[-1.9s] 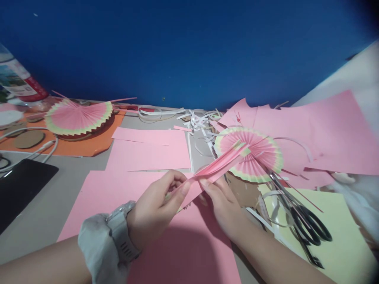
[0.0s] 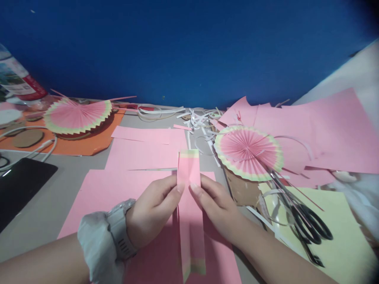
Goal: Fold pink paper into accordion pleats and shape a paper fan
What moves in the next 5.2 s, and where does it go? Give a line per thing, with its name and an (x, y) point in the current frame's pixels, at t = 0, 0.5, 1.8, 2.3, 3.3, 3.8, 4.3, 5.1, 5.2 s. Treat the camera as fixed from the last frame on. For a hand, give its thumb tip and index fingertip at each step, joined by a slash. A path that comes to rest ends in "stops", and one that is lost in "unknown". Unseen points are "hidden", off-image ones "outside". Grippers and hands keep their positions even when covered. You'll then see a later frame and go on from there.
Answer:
pleated pink paper with yellow-green edges: (191, 209) (192, 200) (192, 213) (188, 217) (188, 228) (189, 236) (190, 242) (193, 243) (194, 242)
left hand: (186, 182)/(190, 198) (185, 180)/(188, 187) (192, 191)/(186, 210) (191, 193)/(180, 214) (187, 186)/(182, 202) (192, 192)/(191, 207) (186, 189)/(179, 201) (190, 197)/(185, 208) (191, 193)/(186, 209)
right hand: (191, 184)/(193, 198) (196, 181)/(200, 197) (194, 183)/(202, 200) (189, 189)/(200, 201) (190, 190)/(200, 204) (195, 184)/(200, 200) (194, 185)/(206, 204) (189, 192)/(202, 204) (191, 189)/(203, 203)

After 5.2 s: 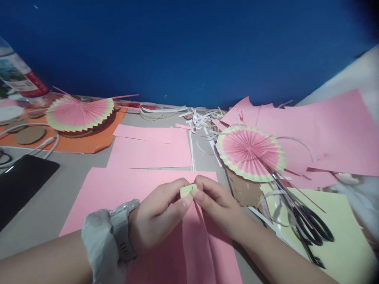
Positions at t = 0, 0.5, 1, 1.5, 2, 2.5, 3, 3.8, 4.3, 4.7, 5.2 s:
pleated pink paper with yellow-green edges: (197, 241) (198, 240) (199, 242) (193, 241) (165, 230) (170, 233) (170, 233) (173, 235) (172, 235) (176, 239) (171, 237)
left hand: (194, 192)/(188, 208) (194, 194)/(187, 205) (203, 201)/(191, 208) (195, 197)/(192, 204) (199, 195)/(195, 207) (200, 191)/(196, 234) (198, 193)/(187, 231) (197, 188)/(191, 234) (196, 189)/(195, 232) (206, 199)/(199, 232) (197, 187)/(199, 234)
right hand: (194, 188)/(205, 202) (200, 181)/(205, 199) (193, 184)/(205, 202) (194, 184)/(202, 202) (197, 182)/(200, 200) (197, 178)/(202, 197) (194, 180)/(203, 197) (198, 180)/(203, 197) (197, 182)/(202, 199) (198, 182)/(206, 201) (200, 177)/(202, 200)

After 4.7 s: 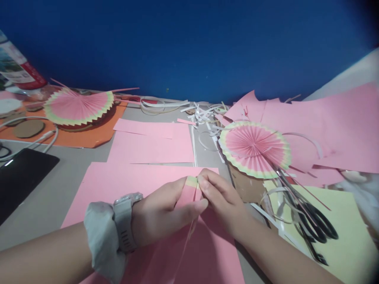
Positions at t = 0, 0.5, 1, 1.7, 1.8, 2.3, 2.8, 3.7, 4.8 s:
pleated pink paper with yellow-green edges: (177, 235) (172, 233) (172, 233) (172, 228) (172, 228) (176, 227) (179, 220) (183, 213) (184, 211)
left hand: (208, 195)/(201, 229) (199, 183)/(200, 230) (200, 190)/(191, 232) (200, 190)/(197, 231) (198, 190)/(195, 233) (205, 193)/(198, 232) (199, 186)/(196, 231) (203, 189)/(198, 233) (203, 190)/(195, 229)
right hand: (200, 178)/(208, 197) (203, 173)/(204, 196) (197, 179)/(201, 199) (201, 173)/(204, 197) (201, 174)/(205, 196) (195, 176)/(202, 193) (196, 175)/(200, 193) (200, 172)/(202, 191) (197, 173)/(197, 187)

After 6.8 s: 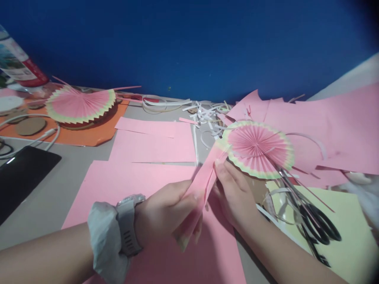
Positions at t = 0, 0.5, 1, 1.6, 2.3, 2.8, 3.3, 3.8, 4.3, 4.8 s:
pleated pink paper with yellow-green edges: (201, 190) (195, 184) (193, 177) (192, 176) (190, 170) (187, 162) (184, 151) (179, 145) (184, 147) (206, 178)
left hand: (204, 190)/(205, 216) (204, 185)/(195, 232) (200, 179)/(202, 209) (194, 187)/(182, 201) (192, 184)/(189, 191) (193, 182)/(188, 198) (198, 183)/(190, 202) (194, 182)/(189, 210) (195, 184)/(188, 217) (208, 208)/(199, 241)
right hand: (218, 162)/(218, 183) (201, 175)/(201, 191) (207, 175)/(209, 195) (197, 189)/(209, 199) (197, 187)/(210, 198) (197, 188)/(209, 201) (198, 185)/(204, 199) (199, 183)/(206, 197) (203, 184)/(210, 203) (210, 179)/(192, 178)

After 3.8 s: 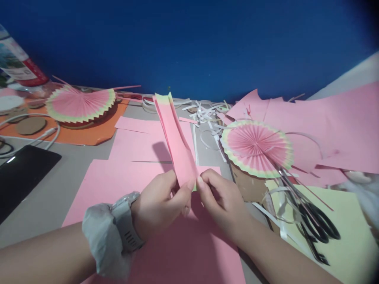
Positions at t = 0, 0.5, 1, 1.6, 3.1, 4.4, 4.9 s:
pleated pink paper with yellow-green edges: (178, 144) (183, 146) (205, 177) (207, 166) (204, 162) (207, 158) (205, 162)
left hand: (193, 181)/(188, 209) (194, 184)/(187, 216) (207, 206)/(198, 240) (205, 198)/(190, 236) (202, 183)/(200, 210) (202, 184)/(205, 201) (205, 186)/(205, 204)
right hand: (198, 182)/(205, 196) (202, 183)/(209, 202) (209, 178)/(191, 178) (204, 171)/(202, 183) (205, 169)/(207, 185) (204, 167)/(207, 183) (207, 165)/(211, 181)

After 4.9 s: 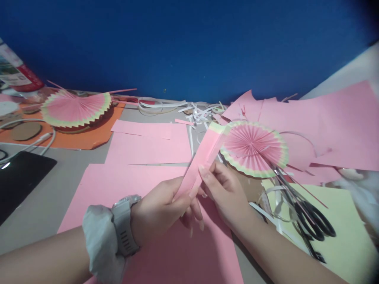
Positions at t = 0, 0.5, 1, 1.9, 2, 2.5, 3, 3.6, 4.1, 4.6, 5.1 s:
pleated pink paper with yellow-green edges: (201, 163) (201, 156) (204, 155) (205, 153) (204, 154) (204, 152) (206, 153) (211, 146) (215, 146) (213, 149) (222, 148)
left hand: (201, 187)/(202, 205) (200, 187)/(195, 212) (200, 190)/(195, 214) (197, 184)/(195, 221) (197, 184)/(193, 220) (201, 185)/(197, 207) (200, 186)/(201, 202) (199, 181)/(198, 189) (200, 185)/(197, 191) stops
right hand: (203, 166)/(208, 181) (199, 168)/(204, 183) (199, 169)/(206, 185) (196, 171)/(203, 186) (196, 172)/(203, 187) (198, 169)/(202, 184) (199, 172)/(203, 188) (199, 169)/(204, 184) (199, 168)/(204, 183) (196, 170)/(195, 178) (197, 170)/(198, 179)

